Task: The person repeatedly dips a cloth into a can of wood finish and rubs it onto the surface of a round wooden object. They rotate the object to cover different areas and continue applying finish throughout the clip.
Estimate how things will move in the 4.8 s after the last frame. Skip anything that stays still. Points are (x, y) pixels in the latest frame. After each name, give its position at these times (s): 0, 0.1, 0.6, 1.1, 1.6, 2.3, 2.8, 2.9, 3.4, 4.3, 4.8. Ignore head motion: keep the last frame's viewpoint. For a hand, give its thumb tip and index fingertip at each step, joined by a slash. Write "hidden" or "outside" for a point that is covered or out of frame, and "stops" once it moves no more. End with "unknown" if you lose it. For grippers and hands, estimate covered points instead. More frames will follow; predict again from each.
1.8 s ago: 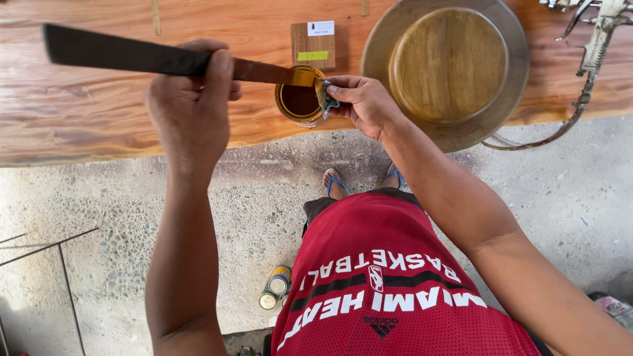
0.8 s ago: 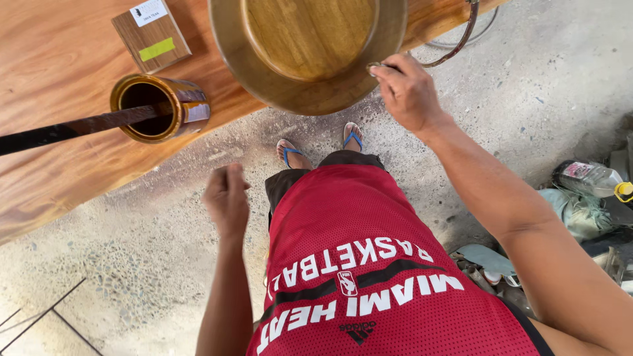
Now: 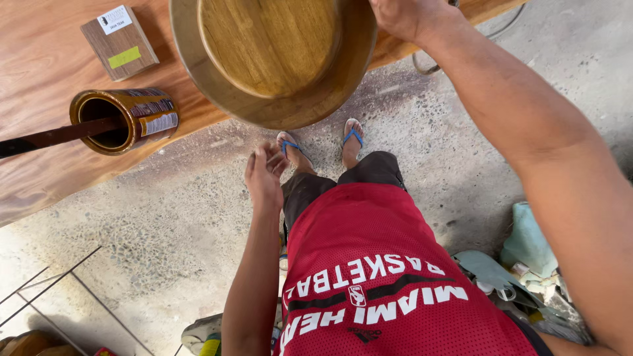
round wooden bowl-like object: (271, 30) (271, 30) (286, 28) (298, 30) (304, 16) (277, 24) (272, 39) (269, 39) (271, 44) (276, 45) (288, 40)
left hand: (257, 148)/(270, 145) (246, 139)/(263, 129) (239, 129)/(261, 117) (240, 130)/(260, 118) (246, 132)/(258, 116) (252, 145)/(262, 125) (247, 144)/(268, 123) (248, 144)/(271, 120) (221, 136)/(246, 116) (242, 158)/(261, 138) (238, 153)/(248, 135)
right hand: (355, 8)/(350, 12) (338, 54)/(339, 53) (353, 42)/(358, 47) (377, 31)/(366, 27) (368, 31)/(362, 26) (337, 6)/(338, 6) (366, 10)/(355, 14) (347, 74)/(344, 75) (360, 90)/(358, 90) (361, 76)/(356, 78) (368, 31)/(361, 26)

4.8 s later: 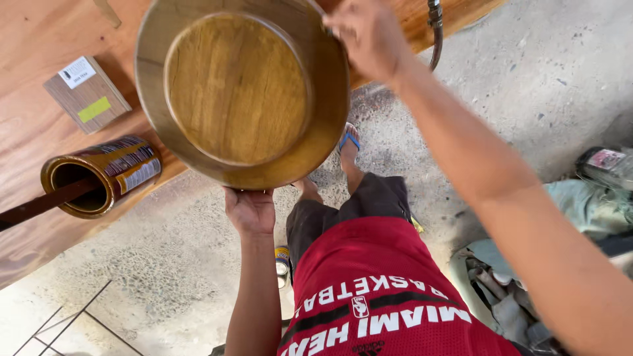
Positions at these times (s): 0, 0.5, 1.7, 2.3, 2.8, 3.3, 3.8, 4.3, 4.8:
small stained cloth: (329, 30) hidden (318, 19) (324, 41) (329, 59) (335, 68) (340, 76) (296, 18) (330, 65)
left hand: (222, 185)/(230, 164) (221, 176)/(238, 153) (212, 189)/(232, 160) (214, 181)/(224, 157) (221, 181)/(233, 156) (218, 176)/(233, 150) (195, 160)/(216, 138) (209, 190)/(247, 160) (200, 197)/(236, 163)
right hand: (335, 46)/(326, 42) (334, 131)/(324, 120) (317, 20)/(313, 22) (340, 114)/(332, 106) (326, 64)/(320, 61) (333, 69)/(348, 78) (341, 79)/(335, 78) (305, 30)/(302, 29) (317, 41)/(314, 43)

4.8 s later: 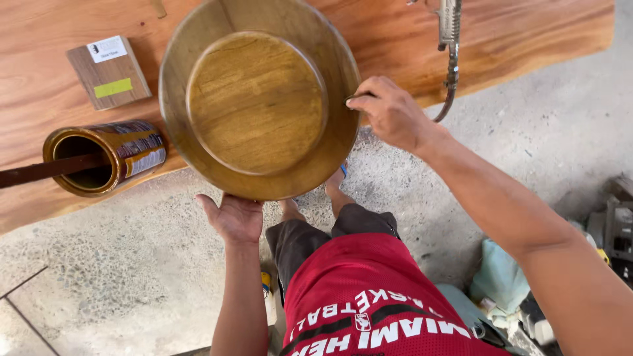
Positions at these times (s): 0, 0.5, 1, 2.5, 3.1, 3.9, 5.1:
long dark flat stirring stick: (40, 172) (40, 172) (40, 172) outside outside (57, 98) (60, 135)
small stained cloth: (352, 100) (344, 140) (366, 153) (201, 112) (143, 95) (177, 85) (358, 109)
round wooden bowl-like object: (258, 101) (261, 102) (266, 95) (269, 70) stops
left hand: (194, 198)/(235, 170) (191, 190)/(234, 163) (185, 184)/(220, 158) (15, 106)/(32, 109) outside (78, 92)/(87, 96) (32, 141)/(42, 155)
right hand: (345, 77)/(342, 78) (355, 150)/(349, 145) (368, 147)/(361, 139) (195, 102)/(190, 94) (131, 77)/(123, 78) (169, 72)/(164, 70) (354, 103)/(351, 90)

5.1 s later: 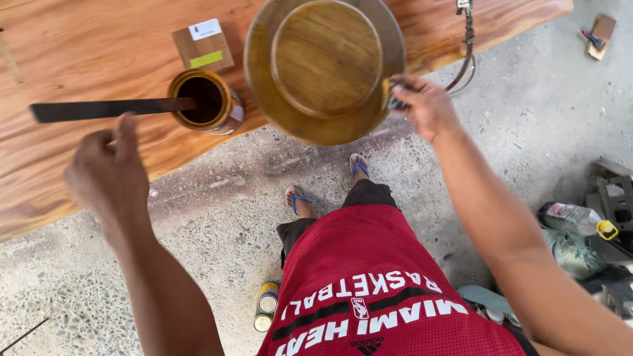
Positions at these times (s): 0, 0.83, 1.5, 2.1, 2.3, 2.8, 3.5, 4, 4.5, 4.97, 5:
small stained cloth: (394, 95) (375, 55) (361, 24) (390, 96) (388, 37) (387, 74) (376, 86) (343, 20) (357, 28) (370, 35) (357, 25)
left hand: (125, 125)/(125, 143) (282, 167)/(302, 144) (279, 178)/(300, 151) (277, 174)/(299, 153) (278, 171)/(301, 151) (264, 153)/(275, 144) (267, 171)/(302, 146) (273, 179)/(296, 155) (271, 188)/(289, 163) (269, 190)/(283, 164) (268, 189)/(283, 164)
right hand: (391, 89)/(386, 80) (369, 25)/(361, 28) (370, 35)/(366, 34) (394, 82)/(388, 78) (393, 50)/(387, 49) (390, 72)/(383, 70) (376, 88)/(375, 83) (351, 29)/(346, 24) (367, 30)/(357, 34) (361, 22)/(355, 24) (356, 21)/(349, 22)

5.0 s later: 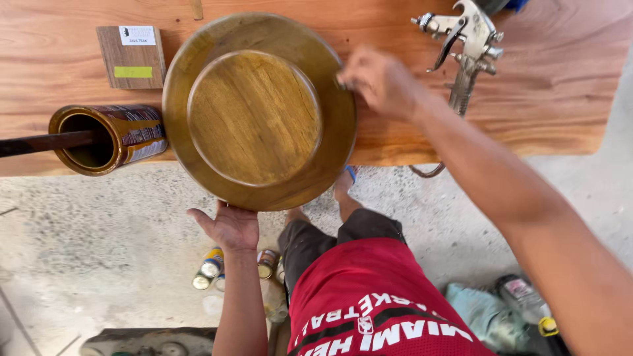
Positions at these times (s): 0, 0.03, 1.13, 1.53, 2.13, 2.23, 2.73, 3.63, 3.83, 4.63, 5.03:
small stained cloth: (346, 84) (337, 66) (342, 182) (351, 40) (405, 108) (383, 101) (371, 145) (378, 90) (379, 144) (368, 169) (367, 123)
round wooden bowl-like object: (257, 114) (256, 114) (274, 103) (269, 104) (299, 107) (299, 108) (303, 110) (283, 115) (282, 114) (293, 108) (292, 118)
left hand: (187, 213)/(225, 179) (187, 213)/(225, 179) (201, 187)/(240, 162) (193, 200)/(229, 176) (193, 187)/(233, 165) (197, 187)/(240, 166) (208, 193)/(254, 177) (201, 205)/(248, 179) (200, 203)/(250, 177) (204, 196)/(255, 173) (200, 207)/(249, 178)
right hand: (341, 65)/(331, 66) (337, 60)/(328, 60) (346, 174)/(342, 165) (345, 21)/(338, 20) (401, 116)/(401, 106) (389, 118)/(386, 111) (375, 124)/(373, 118) (381, 106)/(373, 100) (383, 129)/(380, 128) (374, 152)/(372, 146) (366, 101)/(363, 102)

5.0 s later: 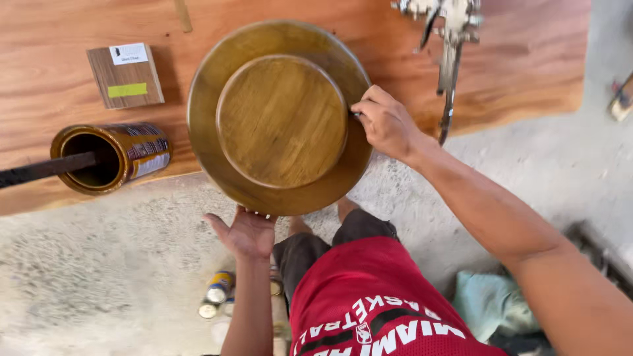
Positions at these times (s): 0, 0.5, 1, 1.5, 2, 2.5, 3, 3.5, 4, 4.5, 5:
long dark flat stirring stick: (38, 170) (38, 170) (38, 170) (38, 170) (38, 170) (38, 170) (38, 170) (38, 170) (38, 170) (38, 170) (45, 154)
small stained cloth: (355, 113) (327, 52) (367, 106) (352, 180) (305, 195) (344, 148) (387, 97) (344, 156) (294, 176) (239, 199) (226, 203)
round wooden bowl-like object: (282, 120) (277, 119) (283, 120) (290, 122) (285, 127) (291, 132) (283, 123) (283, 124) (276, 128) (274, 121) (274, 121)
left hand: (203, 218)/(247, 185) (198, 225)/(241, 193) (199, 223)/(242, 190) (206, 212)/(251, 181) (217, 195)/(265, 169) (209, 187)/(261, 165) (209, 199)/(254, 173) (210, 213)/(242, 186) (203, 222)/(235, 191) (108, 200)/(79, 199) (79, 145)/(77, 138)
right hand: (351, 92)/(348, 94) (346, 71)/(335, 72) (361, 89)/(356, 88) (367, 175)/(363, 166) (319, 193)/(313, 187) (259, 199)/(251, 189) (382, 100)/(375, 94) (349, 159)/(342, 153) (356, 105)/(347, 105) (248, 209)/(239, 201) (226, 200)/(220, 187)

